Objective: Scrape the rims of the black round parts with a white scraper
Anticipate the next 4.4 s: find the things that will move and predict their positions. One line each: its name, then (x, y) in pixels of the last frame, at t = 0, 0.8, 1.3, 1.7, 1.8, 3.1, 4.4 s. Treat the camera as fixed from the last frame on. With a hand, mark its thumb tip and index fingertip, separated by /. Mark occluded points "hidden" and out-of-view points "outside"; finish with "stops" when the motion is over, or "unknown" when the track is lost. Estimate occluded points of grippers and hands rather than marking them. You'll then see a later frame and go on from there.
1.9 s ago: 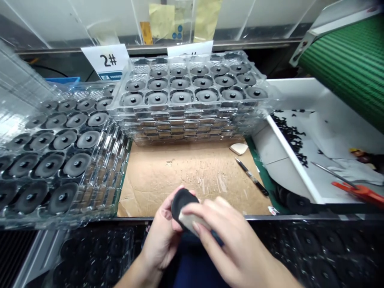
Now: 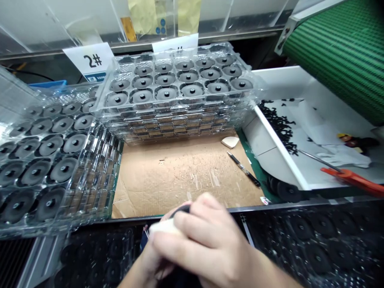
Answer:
black round part: (181, 213) (170, 216) (176, 217) (167, 214) (168, 213) (172, 207) (184, 238)
white triangular scraper: (165, 230) (203, 199) (184, 205) (204, 264) (204, 247) (208, 211) hidden
left hand: (174, 229)/(187, 201) (159, 224)/(169, 192) (169, 233)/(174, 194) (160, 228)/(165, 190) (162, 227)/(167, 190) (165, 216)/(169, 186) (191, 219)/(190, 206)
right hand: (187, 228)/(166, 224) (206, 199)/(201, 194) (185, 208)/(171, 202) (199, 268)/(191, 267) (203, 243)/(195, 240) (206, 206)/(200, 198) (181, 216)/(161, 222)

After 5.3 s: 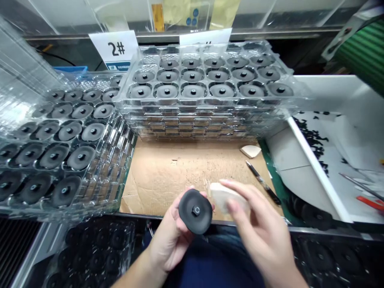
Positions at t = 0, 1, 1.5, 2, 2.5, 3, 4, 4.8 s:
black round part: (196, 211) (210, 247) (202, 235) (212, 246) (204, 226) (201, 225) (198, 227) (188, 230)
white triangular scraper: (227, 198) (207, 225) (211, 209) (204, 221) (190, 249) (230, 214) (195, 243) (211, 224)
left hand: (184, 224)/(193, 191) (200, 253)/(221, 224) (188, 243)/(207, 206) (208, 244)/(219, 215) (190, 237)/(199, 217) (185, 231)/(201, 201) (201, 237)/(202, 204) (170, 229)/(190, 203)
right hand: (223, 200)/(215, 186) (209, 236)/(190, 234) (218, 207)/(207, 200) (227, 238)/(201, 234) (215, 249)/(189, 239) (233, 211)/(223, 203) (214, 246)/(193, 236) (215, 217)/(206, 210)

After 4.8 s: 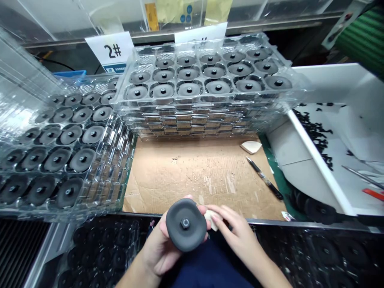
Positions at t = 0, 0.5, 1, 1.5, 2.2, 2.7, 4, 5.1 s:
black round part: (186, 225) (196, 236) (195, 225) (186, 209) (181, 211) (165, 210) hidden (169, 191)
white triangular scraper: (211, 219) (201, 222) (187, 203) (222, 194) (199, 217) (156, 216) (142, 209) (161, 199)
left hand: (168, 224)/(188, 199) (189, 237)/(200, 207) (184, 231)/(198, 203) (174, 215)/(186, 189) (173, 225)/(180, 192) (172, 212)/(181, 199) unknown
right hand: (215, 212)/(207, 206) (204, 218)/(185, 216) (208, 210)/(187, 208) (218, 194)/(210, 184) (206, 215)/(190, 210) (167, 216)/(152, 222) (157, 197)/(147, 203) (172, 198)/(159, 193)

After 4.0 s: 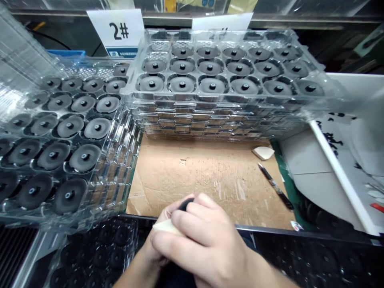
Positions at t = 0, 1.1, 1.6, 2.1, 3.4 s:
black round part: hidden (190, 203) (195, 214) (201, 223) (223, 233)
white triangular scraper: (166, 228) (186, 215) (223, 203) (222, 193) (224, 200)
right hand: (185, 215)/(168, 219) (200, 215)/(183, 208) (228, 200)/(222, 194) (231, 205)/(212, 192) (230, 199)/(222, 188)

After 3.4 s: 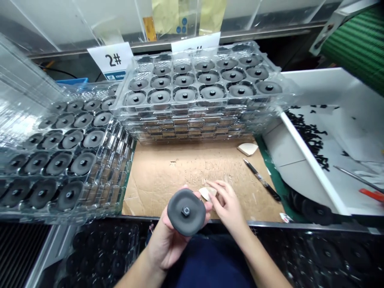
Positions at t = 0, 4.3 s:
black round part: (187, 212) outside

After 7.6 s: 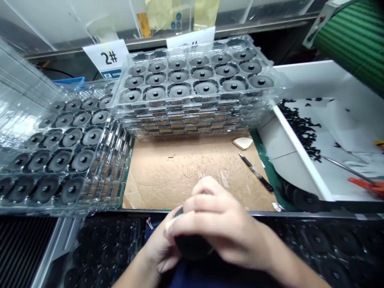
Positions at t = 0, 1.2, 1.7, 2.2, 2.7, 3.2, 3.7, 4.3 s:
black round part: (193, 240) (191, 204) hidden hidden (186, 209) (181, 211) (175, 213) (170, 202)
white triangular scraper: (170, 226) (199, 187) (182, 195) (178, 182) (191, 189) (184, 192) (161, 190) (206, 188)
left hand: (193, 219)/(205, 221) (182, 203)/(192, 185) unknown
right hand: (191, 223)/(174, 226) (210, 188)/(200, 184) (190, 202)/(173, 208) (190, 187)/(177, 191) (204, 193)/(189, 187) (188, 197)/(172, 201) (184, 192)/(166, 192) (205, 190)/(196, 176)

